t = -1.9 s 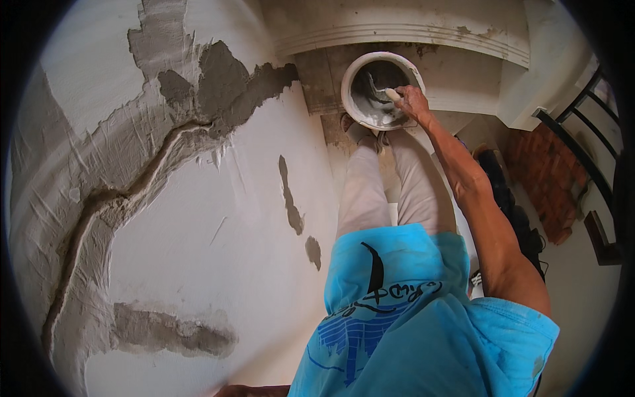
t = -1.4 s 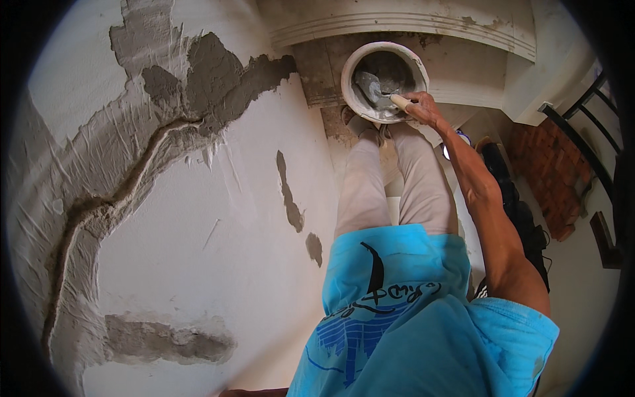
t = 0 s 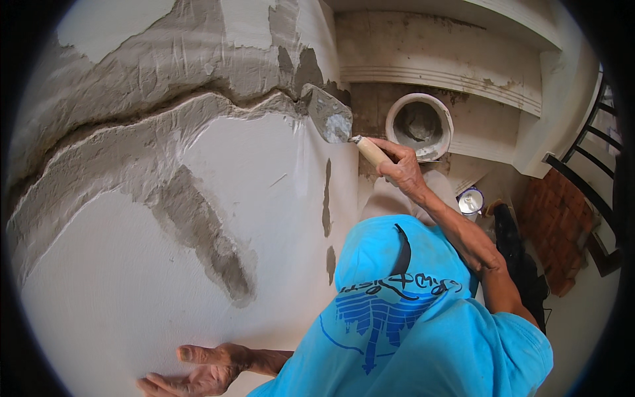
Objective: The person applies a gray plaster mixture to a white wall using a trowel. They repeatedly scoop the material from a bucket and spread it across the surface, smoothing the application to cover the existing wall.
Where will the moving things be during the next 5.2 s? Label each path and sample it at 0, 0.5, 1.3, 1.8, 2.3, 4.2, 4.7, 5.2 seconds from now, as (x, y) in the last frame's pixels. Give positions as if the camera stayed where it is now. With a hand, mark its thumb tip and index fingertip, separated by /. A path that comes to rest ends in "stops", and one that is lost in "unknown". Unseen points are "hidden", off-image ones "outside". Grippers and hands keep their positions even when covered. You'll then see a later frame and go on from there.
wooden-handled trowel: (355, 139) (342, 141) (328, 166) (326, 152) (311, 156) (328, 122) (319, 137) (320, 133)
left hand: (175, 359)/(156, 363) (176, 359)/(157, 363) (177, 352)/(158, 355) (182, 349)/(154, 358) (182, 348)/(156, 359) (176, 354)/(162, 352) stops
right hand: (382, 170)/(368, 143) (361, 173)/(357, 141) (344, 202)/(339, 164) (342, 192)/(341, 150) (326, 201)/(326, 156) (340, 164)/(342, 122) (334, 181)/(334, 135) (333, 178)/(334, 132)

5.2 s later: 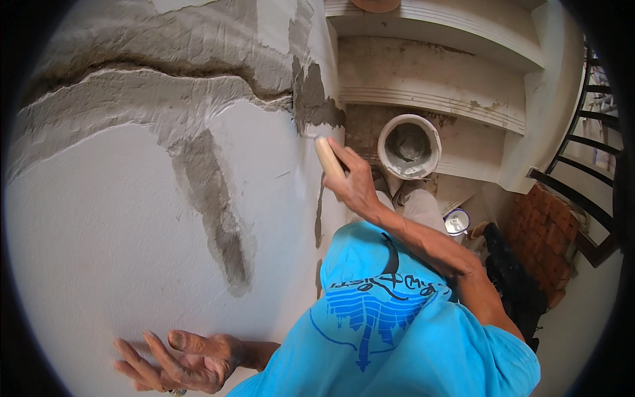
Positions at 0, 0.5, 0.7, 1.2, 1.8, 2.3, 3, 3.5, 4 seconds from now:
wooden-handled trowel: (319, 139) (313, 161) (312, 169) (311, 172) (316, 170) (310, 168) (307, 168) (318, 172) (367, 173)
left hand: (164, 339)/(145, 332) (171, 343)/(142, 329) (177, 352)/(145, 333) (166, 344)/(151, 334) (170, 344)/(150, 335) (170, 348)/(153, 337) (180, 348)/(147, 333) (186, 351)/(140, 327) (166, 338)/(139, 328)
right hand: (328, 181)/(331, 139) (321, 204)/(325, 161) (328, 214)/(328, 169) (329, 213)/(327, 171) (328, 210)/(329, 170) (325, 210)/(325, 169) (326, 213)/(323, 168) (328, 212)/(328, 173) (386, 202)/(380, 177)

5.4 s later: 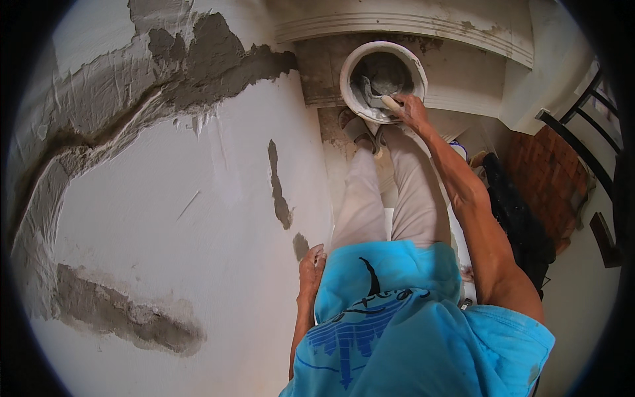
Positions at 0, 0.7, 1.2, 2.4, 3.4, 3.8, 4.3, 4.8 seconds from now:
wooden-handled trowel: (383, 98) (383, 124) (294, 124) (280, 163) (252, 134) (244, 133) (251, 156) (247, 151)
left hand: (324, 254)/(322, 245) (321, 245)/(320, 237) (311, 229)/(309, 219) (308, 233)/(311, 223) stops
right hand: (394, 110)/(392, 97) (411, 145)/(395, 124) (325, 161)/(316, 130) (307, 200)/(300, 165) (282, 180)/(275, 141) (275, 176)/(268, 138) (287, 197)/(273, 159) (284, 194)/(271, 156)

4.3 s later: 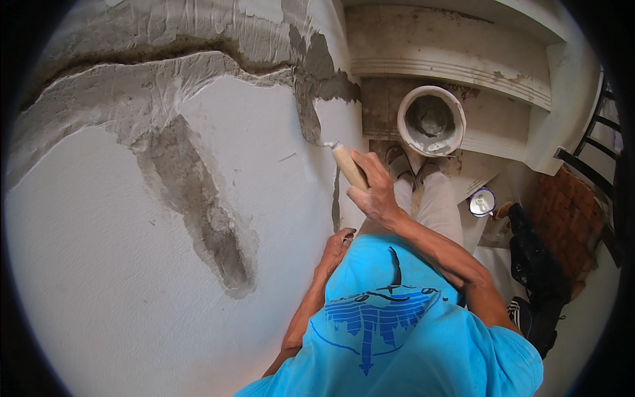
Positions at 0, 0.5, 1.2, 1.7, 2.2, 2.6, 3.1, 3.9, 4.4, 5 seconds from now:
wooden-handled trowel: (334, 146) (333, 141) (335, 151) (345, 130) (329, 148) (330, 123) (340, 124) (326, 156) (351, 120) (343, 128)
right hand: (355, 187)/(353, 150) (353, 184)/(353, 148) (349, 193)/(351, 160) (355, 171)/(359, 140) (347, 189)/(348, 154) (342, 167)/(346, 133) (355, 168)/(357, 133) (349, 197)/(350, 160) (358, 156)/(363, 130) (351, 163)/(354, 136)

